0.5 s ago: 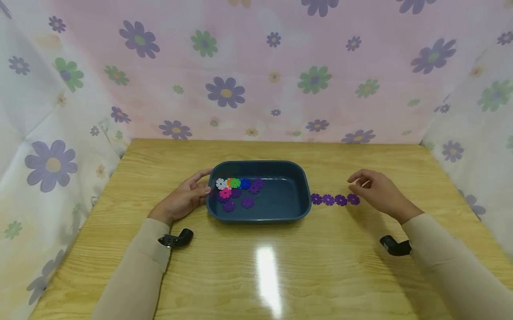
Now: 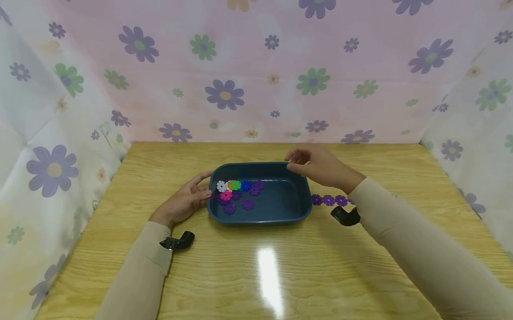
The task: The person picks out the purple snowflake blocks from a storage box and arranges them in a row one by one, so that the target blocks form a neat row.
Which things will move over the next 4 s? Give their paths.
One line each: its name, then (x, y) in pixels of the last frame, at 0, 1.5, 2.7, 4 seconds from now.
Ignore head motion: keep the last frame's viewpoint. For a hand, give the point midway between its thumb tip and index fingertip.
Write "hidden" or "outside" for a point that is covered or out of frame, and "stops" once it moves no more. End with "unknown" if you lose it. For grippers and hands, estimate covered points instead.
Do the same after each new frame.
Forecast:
purple snowflake block: (255, 190) (254, 191) (255, 190) (360, 184)
right hand: (292, 165) (259, 192) (263, 189) (367, 182)

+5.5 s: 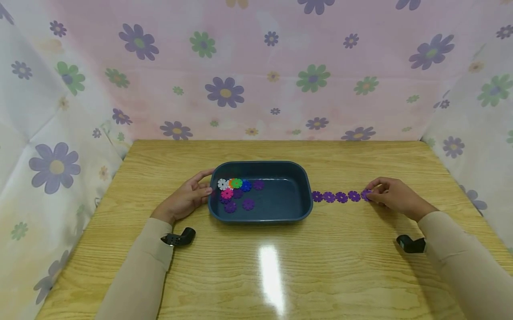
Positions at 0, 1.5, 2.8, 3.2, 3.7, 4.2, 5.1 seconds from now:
right hand: (371, 194) (286, 169) (261, 180) (262, 183) (262, 186) (262, 190) (262, 194)

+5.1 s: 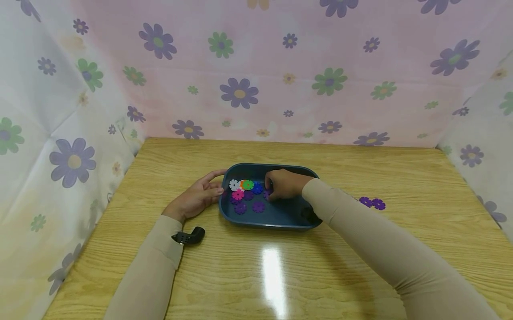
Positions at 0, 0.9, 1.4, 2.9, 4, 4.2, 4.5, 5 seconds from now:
purple snowflake block: (268, 194) (290, 177) (342, 173) (395, 198) (394, 201) stops
right hand: (272, 196) (294, 179) (346, 172) (399, 195) (395, 197) (395, 191) (367, 173) (286, 166)

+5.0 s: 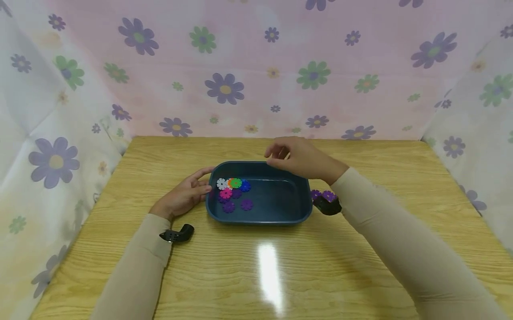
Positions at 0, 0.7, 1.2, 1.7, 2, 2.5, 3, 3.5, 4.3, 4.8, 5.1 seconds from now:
purple snowflake block: (236, 194) (236, 194) (237, 192) (237, 192) (237, 194) (235, 193) (247, 171) (316, 154) (385, 176) (393, 189) (391, 191)
right hand: (272, 161) (240, 190) (240, 193) (239, 195) (241, 196) (243, 194) (257, 171) (326, 153) (394, 173) (401, 186) (395, 189)

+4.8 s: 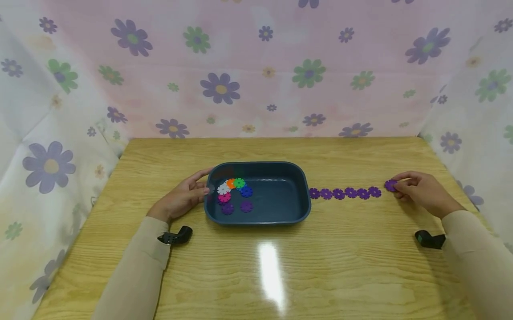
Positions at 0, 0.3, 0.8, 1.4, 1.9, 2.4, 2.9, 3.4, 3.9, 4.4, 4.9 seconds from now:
purple snowflake block: (223, 202) (223, 202) (223, 202) (223, 202) (223, 202) (223, 202) (223, 202) (223, 202) (225, 201) (230, 198) (252, 175)
pink snowflake block: (224, 197) (224, 197) (224, 197) (224, 197) (224, 197) (224, 197) (224, 197) (224, 196) (229, 196) (234, 196) (239, 197)
right hand: (398, 182) (392, 186) (390, 188) (391, 186) (322, 162) (238, 184) (223, 200) (225, 200) (230, 202) (234, 199) (256, 178)

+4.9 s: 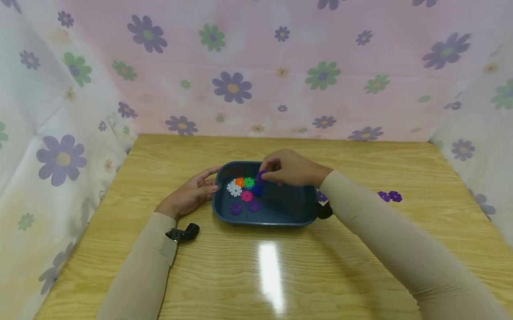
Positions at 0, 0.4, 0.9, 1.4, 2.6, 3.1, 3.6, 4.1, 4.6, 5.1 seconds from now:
purple snowflake block: (262, 176) (321, 163) (390, 173) (413, 190) (408, 196) stops
right hand: (266, 178) (324, 162) (397, 170) (421, 188) (414, 190) (355, 159) (276, 168) (253, 198) (255, 208) (257, 208)

